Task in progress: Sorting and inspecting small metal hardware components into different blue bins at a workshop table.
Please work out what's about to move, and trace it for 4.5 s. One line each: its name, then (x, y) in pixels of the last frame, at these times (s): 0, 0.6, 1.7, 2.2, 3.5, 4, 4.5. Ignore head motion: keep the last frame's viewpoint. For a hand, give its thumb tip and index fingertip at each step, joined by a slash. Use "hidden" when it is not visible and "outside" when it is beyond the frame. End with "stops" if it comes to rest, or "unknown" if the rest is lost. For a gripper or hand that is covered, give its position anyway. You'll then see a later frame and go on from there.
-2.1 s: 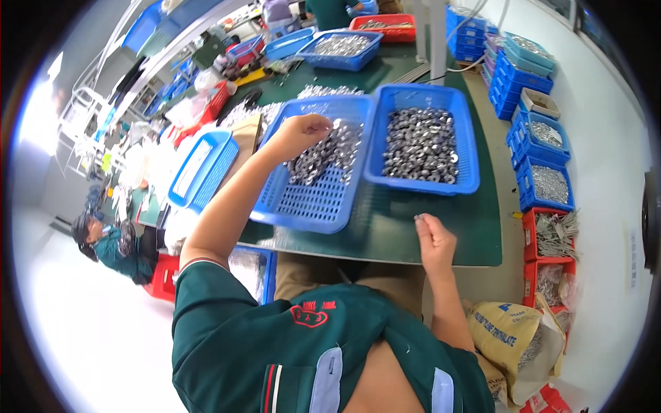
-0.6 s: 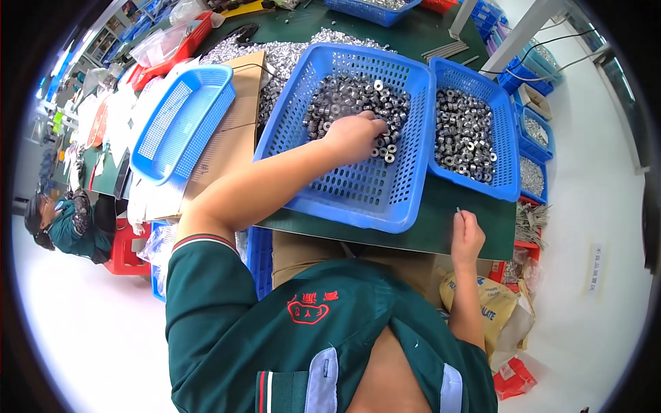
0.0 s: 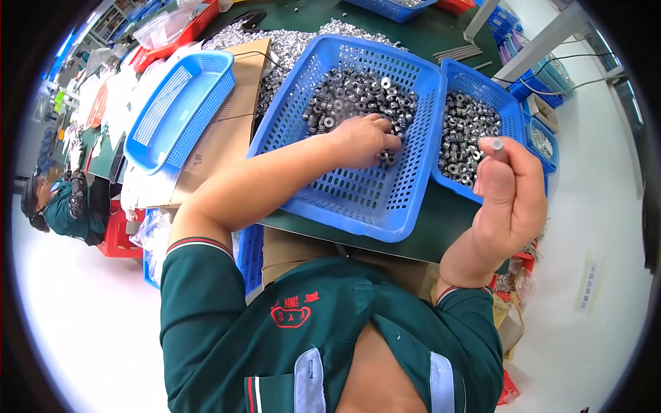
thin metal gauge rod: (499, 151) (476, 162) (446, 151) (414, 119) (390, 111) (405, 110) (407, 112)
round silver nut: hidden hidden (395, 131) (392, 118) (380, 108) hidden hidden
left hand: (377, 159)/(393, 148) (379, 152)/(388, 142) (394, 140)/(396, 129) (387, 121)/(394, 107) (378, 109)/(385, 103) (357, 153)/(367, 143) (391, 127)/(396, 115)
right hand: (491, 157)/(489, 140) (463, 165)/(482, 151) (445, 160)/(461, 145) (418, 126)/(426, 122) (401, 108)/(407, 130) (409, 108)/(414, 122) (413, 113)/(418, 117)

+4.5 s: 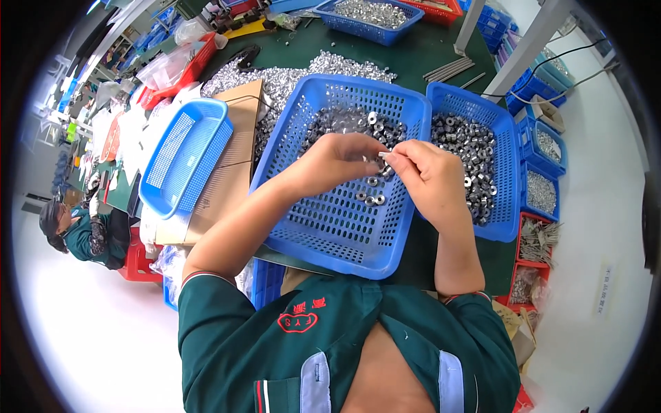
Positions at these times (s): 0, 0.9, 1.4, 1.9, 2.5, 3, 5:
thin metal gauge rod: (385, 155) (373, 157) (392, 141) (377, 152) (389, 146) (382, 152) (549, 183)
round silver nut: (376, 163) (366, 159) (373, 179) hidden hidden hidden hidden
left hand: (374, 169)/(380, 154) (364, 159)/(371, 156) (366, 165)/(370, 163) (371, 186)/(373, 176) (367, 142)/(372, 146) (365, 139)/(365, 150) (436, 132)/(439, 124)
right hand: (390, 156)/(398, 157) (374, 158)/(390, 169) (392, 144)/(411, 164) (378, 155)/(396, 169) (391, 149)/(402, 156) (380, 156)/(388, 150) (562, 186)/(541, 195)

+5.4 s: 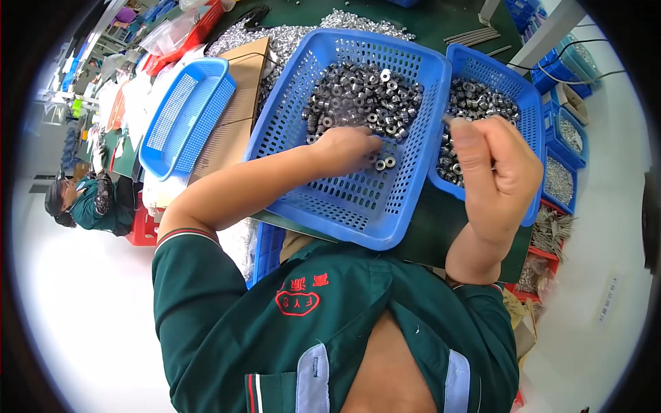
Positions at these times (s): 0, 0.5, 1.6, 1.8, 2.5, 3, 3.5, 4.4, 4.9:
thin metal gauge rod: (450, 121) (405, 114) (377, 112) (403, 98) (398, 105) (386, 117) (380, 120) (399, 100) (389, 113)
round silver nut: (371, 158) (386, 118) (370, 112) (374, 117) hidden hidden hidden hidden hidden
round silver nut: (379, 164) (379, 164) (379, 164) (379, 164) (376, 119) (374, 117) (375, 118) hidden hidden
round silver nut: (389, 162) (389, 162) (389, 162) (389, 162) (389, 162) (389, 162) (389, 162) (389, 162) (379, 119)
left hand: (364, 166)/(373, 152) (383, 131)/(390, 112) (369, 114)/(383, 106) (372, 118)/(382, 114) (374, 117)/(376, 114) (370, 110)/(376, 114) (368, 111)/(373, 119) (389, 158)/(389, 151) (378, 121)/(386, 105)
right hand: (452, 121)/(466, 142) (409, 118)/(419, 122) (382, 114)/(397, 133) (403, 101)/(417, 123) (403, 109)/(415, 119) (388, 122)/(402, 127) (381, 123)/(400, 131) (403, 102)/(420, 126) (395, 113)/(404, 119)

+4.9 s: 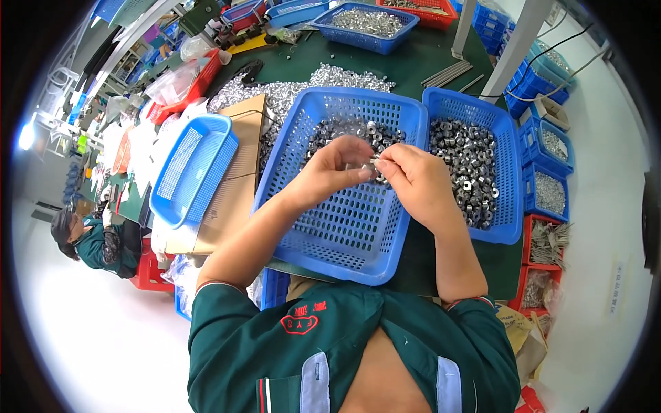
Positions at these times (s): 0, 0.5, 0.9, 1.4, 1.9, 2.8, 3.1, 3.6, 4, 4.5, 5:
thin metal gauge rod: (376, 162) (370, 167) (370, 160) (362, 226) (388, 229) (392, 164) (395, 160) (391, 162) (391, 160) (392, 157) (374, 161)
left hand: (368, 170)/(374, 154) (358, 163)/(368, 162) (360, 162)/(370, 159) (439, 154)/(442, 147) (473, 139)/(480, 135) (368, 186)/(372, 176) (364, 204)/(369, 189) (371, 206)/(370, 198) (362, 201)/(367, 196) (369, 162)/(378, 153) (359, 154)/(370, 156)
right hand: (381, 161)/(390, 166) (373, 169)/(381, 166) (371, 163)/(387, 174) (359, 231)/(388, 230) (383, 243)/(410, 233) (392, 171)/(399, 167) (395, 166)/(404, 165) (392, 171)/(400, 167) unknown

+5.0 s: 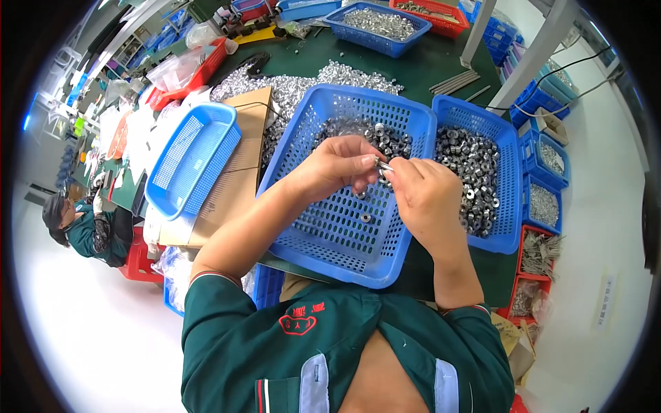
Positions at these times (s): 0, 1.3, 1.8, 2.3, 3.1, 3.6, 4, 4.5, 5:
round silver nut: (367, 218) hidden hidden (375, 174) (371, 168) hidden hidden hidden hidden
round silver nut: (362, 194) (362, 194) (362, 194) (362, 194) (362, 194) (362, 194) (366, 182) (373, 164) (374, 162)
left hand: (370, 157)/(380, 160) (379, 207)/(379, 202) (368, 219)/(370, 208) (373, 176)/(376, 161) (369, 162)/(375, 164) (370, 162)/(372, 166) (361, 198)/(358, 189) (366, 154)/(375, 157) (368, 155)/(373, 162)
right hand: (389, 171)/(402, 177) (397, 161)/(411, 178) (395, 159)/(409, 174) (390, 170)/(398, 175) (378, 172)/(392, 184) (396, 158)/(403, 179) (389, 162)/(405, 183) (386, 168)/(396, 173) (378, 169)/(390, 178)

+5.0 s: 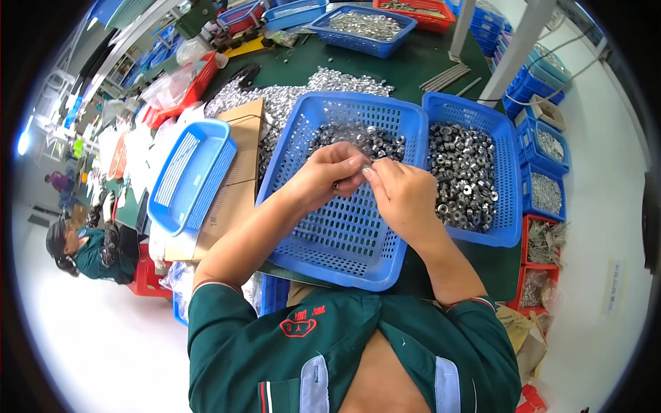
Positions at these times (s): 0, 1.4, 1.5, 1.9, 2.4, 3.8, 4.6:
thin metal gauge rod: (368, 167) (483, 160) (464, 161) (416, 172) (409, 170) (376, 170) (375, 162)
left hand: (357, 159)/(363, 165) (420, 133)/(425, 124) (386, 158)/(391, 149) (372, 189)/(385, 174) (361, 216)/(378, 202) (363, 166)/(371, 167) (359, 167)/(366, 159)
right hand: (368, 172)/(381, 180) (478, 168)/(477, 175) (462, 167)/(462, 174) (418, 178)/(423, 183) (409, 175)/(418, 180) (379, 174)/(392, 181) (377, 164)/(387, 181)

